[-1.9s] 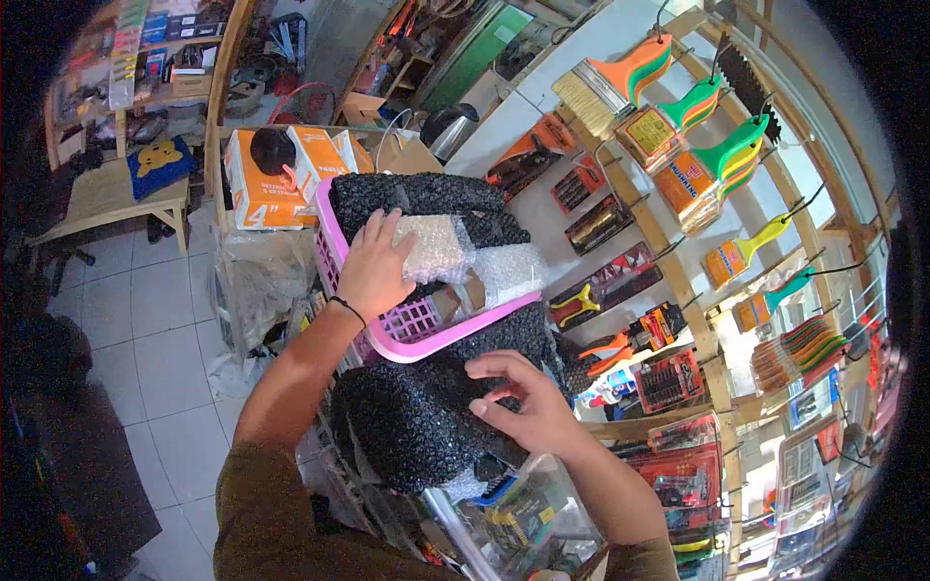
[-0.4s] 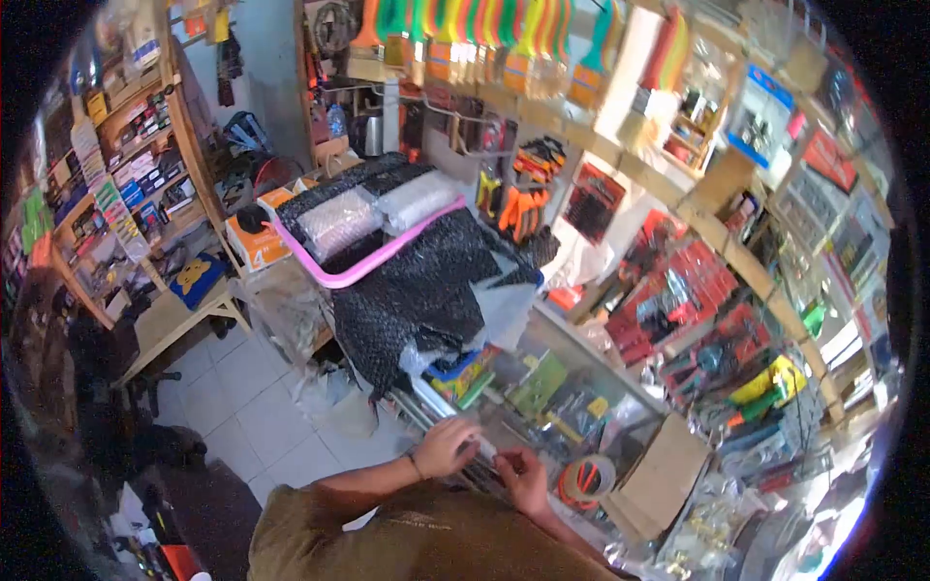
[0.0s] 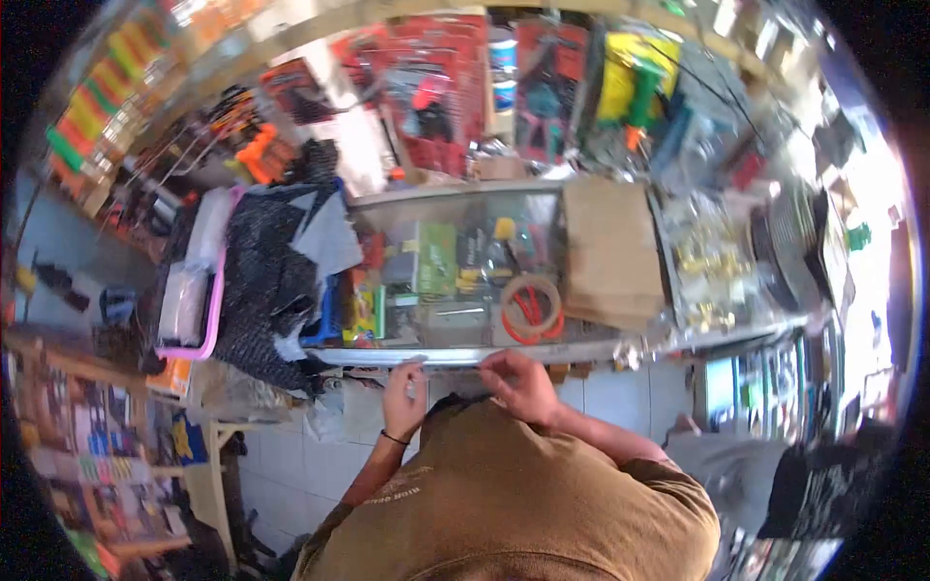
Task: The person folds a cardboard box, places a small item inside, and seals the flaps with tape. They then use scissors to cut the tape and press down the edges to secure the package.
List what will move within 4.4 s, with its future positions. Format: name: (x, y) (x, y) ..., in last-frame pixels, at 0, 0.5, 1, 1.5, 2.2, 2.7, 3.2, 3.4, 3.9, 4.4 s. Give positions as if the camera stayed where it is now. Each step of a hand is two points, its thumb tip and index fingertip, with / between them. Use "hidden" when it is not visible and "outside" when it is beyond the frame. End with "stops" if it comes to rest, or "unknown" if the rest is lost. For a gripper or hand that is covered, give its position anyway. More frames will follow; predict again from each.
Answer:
small brown cardboard box: (610, 247) (610, 247) (610, 247) (608, 236) (594, 235) (492, 353) (443, 303) (439, 299) (426, 295) (438, 283)
left hand: (420, 375)/(420, 369) (446, 334)/(444, 327) (449, 340)/(446, 327) (448, 342)/(446, 329) (448, 344)/(447, 333) (448, 347)/(442, 337) (386, 335)/(370, 288) (407, 338)/(381, 298) (420, 343)/(405, 314) (413, 337)/(410, 329)
right hand: (484, 375)/(485, 367) (530, 354)/(531, 344) (614, 307)/(623, 298) (613, 265)/(658, 239) (643, 241)/(653, 232) (534, 329)/(541, 316) (477, 369)/(471, 359) (475, 361)/(455, 351) (470, 344)/(459, 333) (457, 331)/(454, 304)

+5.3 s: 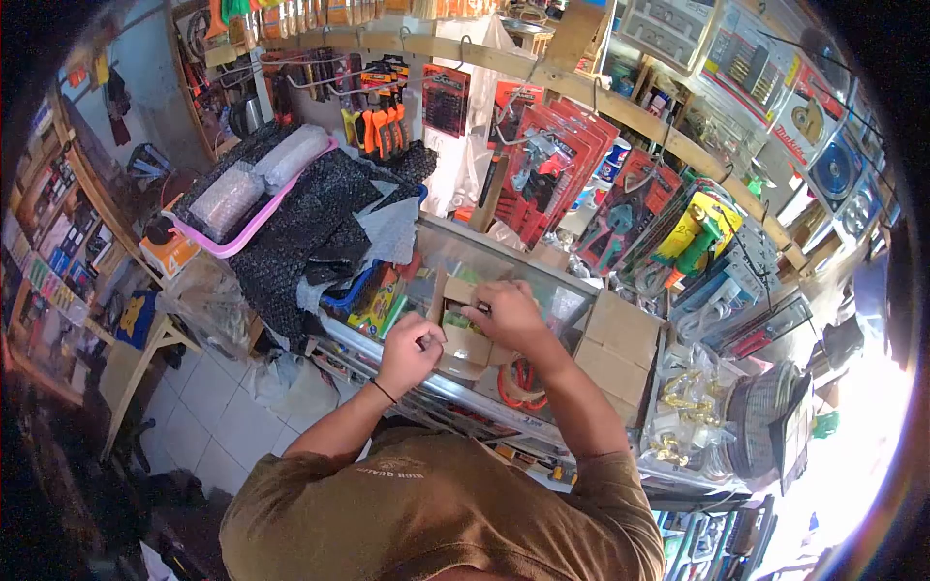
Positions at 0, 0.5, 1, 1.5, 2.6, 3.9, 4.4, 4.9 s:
small brown cardboard box: (465, 328) (468, 327) (468, 383) (472, 392) (462, 406) (469, 400) (466, 394) (458, 350)
left hand: (437, 340)/(438, 339) (447, 342)/(448, 312) (452, 337)/(450, 339) (466, 350)/(467, 347) (454, 371)/(460, 352) (463, 365)/(470, 348) (460, 361)/(463, 342) (465, 355)/(467, 334)
right hand: (468, 314)/(480, 307) (478, 342)/(482, 329) (517, 371)/(518, 371) (476, 453)/(492, 429) (548, 396)/(515, 415) (534, 396)/(517, 406) (517, 388)/(512, 402) (476, 373)/(495, 354)

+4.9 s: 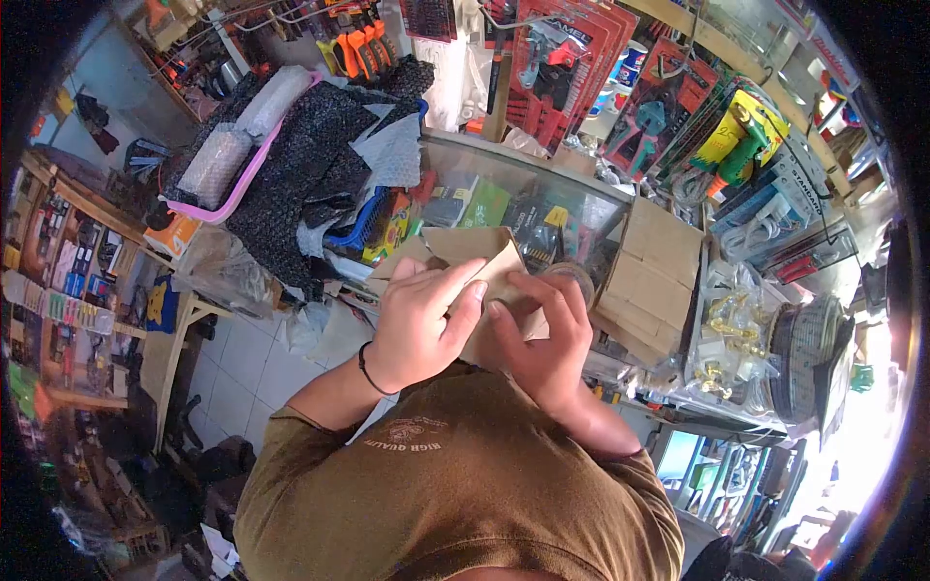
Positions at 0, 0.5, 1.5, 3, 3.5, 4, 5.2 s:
small brown cardboard box: (472, 283) (477, 275) (492, 318) (481, 266) (480, 247) (479, 275) (505, 297)
left hand: (480, 290)/(480, 263) (486, 292)/(486, 265) (466, 261)/(467, 248) (434, 233)/(436, 219) (415, 264)/(414, 241) (418, 267)/(408, 225) (479, 294)/(466, 323)
right hand: (497, 308)/(519, 284) (506, 303)/(513, 294) (595, 357)/(597, 357) (532, 316)/(546, 294) (541, 266)/(553, 254) (510, 277)/(518, 262) (494, 388)/(509, 388)

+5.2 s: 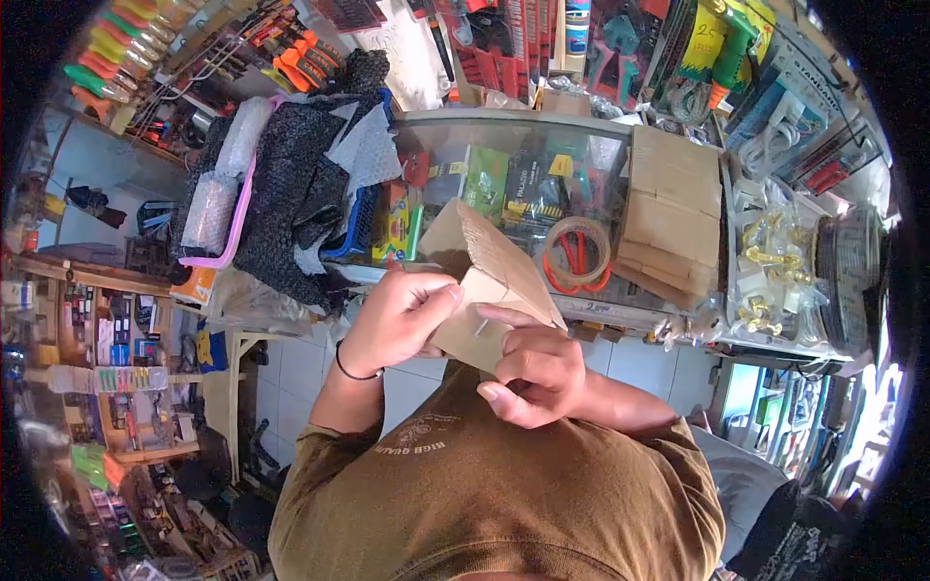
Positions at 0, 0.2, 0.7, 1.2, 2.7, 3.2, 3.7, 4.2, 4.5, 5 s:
small brown cardboard box: (484, 283) (485, 283) (485, 280) (486, 280) (463, 237) (451, 243) (401, 255) (376, 257) (382, 257) (413, 247)
left hand: (458, 285)/(453, 318) (462, 291)/(455, 321) (468, 293)/(459, 322) (461, 282)/(456, 314) (438, 246)/(417, 260) (427, 258)/(419, 264) (393, 251)/(392, 269) (368, 254)/(365, 266) (374, 257)/(375, 267) (395, 256)/(395, 264)
right hand: (486, 386)/(504, 383) (487, 388)/(504, 381) (478, 393)/(496, 381) (487, 393)/(503, 387) (419, 338)/(432, 327) (387, 330)/(398, 319) (402, 324)/(408, 320) (400, 303)/(388, 276) (410, 303)/(397, 287) (433, 313)/(425, 284)

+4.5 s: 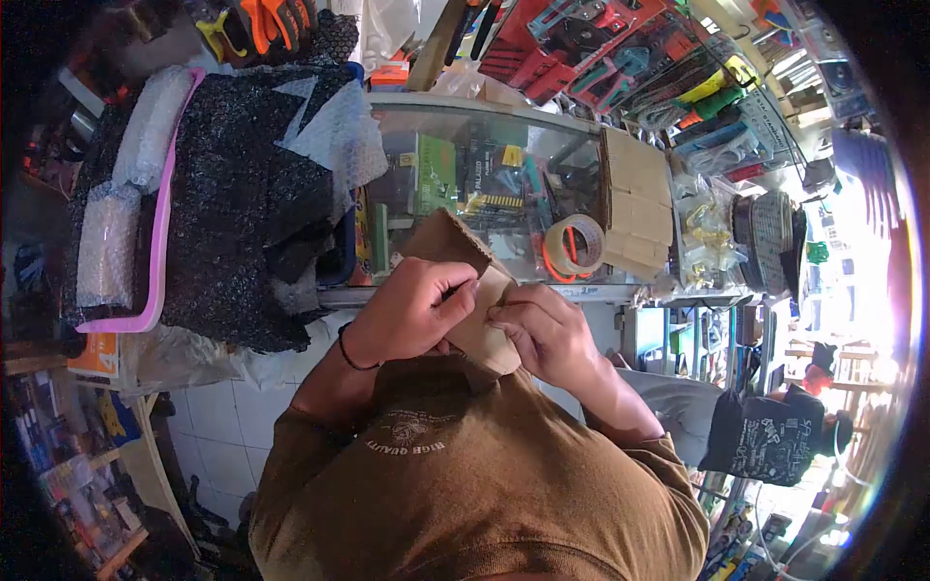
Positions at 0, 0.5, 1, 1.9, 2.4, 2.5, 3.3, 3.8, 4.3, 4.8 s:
small brown cardboard box: (469, 283) (496, 265) (512, 262) (519, 273) (528, 271) (526, 269) (496, 301) (497, 306) (506, 304) (507, 303)
left hand: (477, 286)/(463, 297) (492, 280)/(480, 288) (477, 251)/(466, 260) (477, 226)/(478, 236) (489, 239)/(476, 246) (489, 241)/(475, 248) (461, 290)/(454, 297) (474, 302)/(465, 305) (480, 300)/(473, 307) (482, 296)/(477, 302)
right hand: (509, 329)/(499, 316) (513, 332)/(519, 306) (544, 308)/(553, 312) (635, 291)/(632, 304) (635, 280)/(628, 294) (595, 309)/(598, 315) (502, 391)/(514, 377) (537, 382)/(538, 371) (558, 354)/(551, 358) (570, 318)/(558, 331)

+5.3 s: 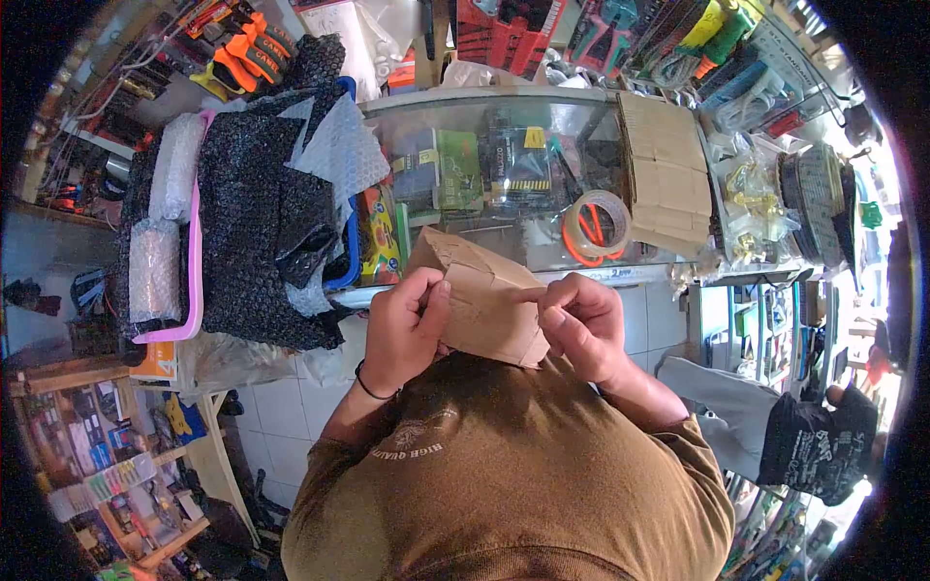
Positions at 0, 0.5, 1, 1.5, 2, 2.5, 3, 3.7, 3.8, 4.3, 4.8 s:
small brown cardboard box: (484, 298) (476, 294) (464, 285) (460, 280) (457, 281) (453, 273) (477, 264) (540, 228) (541, 224) (554, 232) (567, 247)
scrap of clear tape: hidden hidden hidden hidden (486, 322) (492, 308) (586, 292) (689, 278) (687, 274) (682, 277) (697, 278)
left hand: (446, 283)/(449, 290) (445, 282)/(444, 289) (441, 282)/(441, 287) (448, 284)/(443, 281) (471, 299)/(456, 289) (479, 322)/(476, 280) (461, 274)/(448, 269) (506, 202)/(500, 185) (507, 198)/(501, 181) (511, 210)/(510, 195) (515, 226)/(516, 208)
right hand: (547, 307)/(551, 323) (529, 330)/(534, 335) (494, 317)/(504, 295) (490, 320)/(497, 311) (495, 320)/(492, 328) (516, 306)/(491, 306) (584, 298)/(555, 302) (679, 278)/(678, 285) (678, 278)/(677, 286) (674, 280)/(683, 292) (608, 296)/(605, 293)

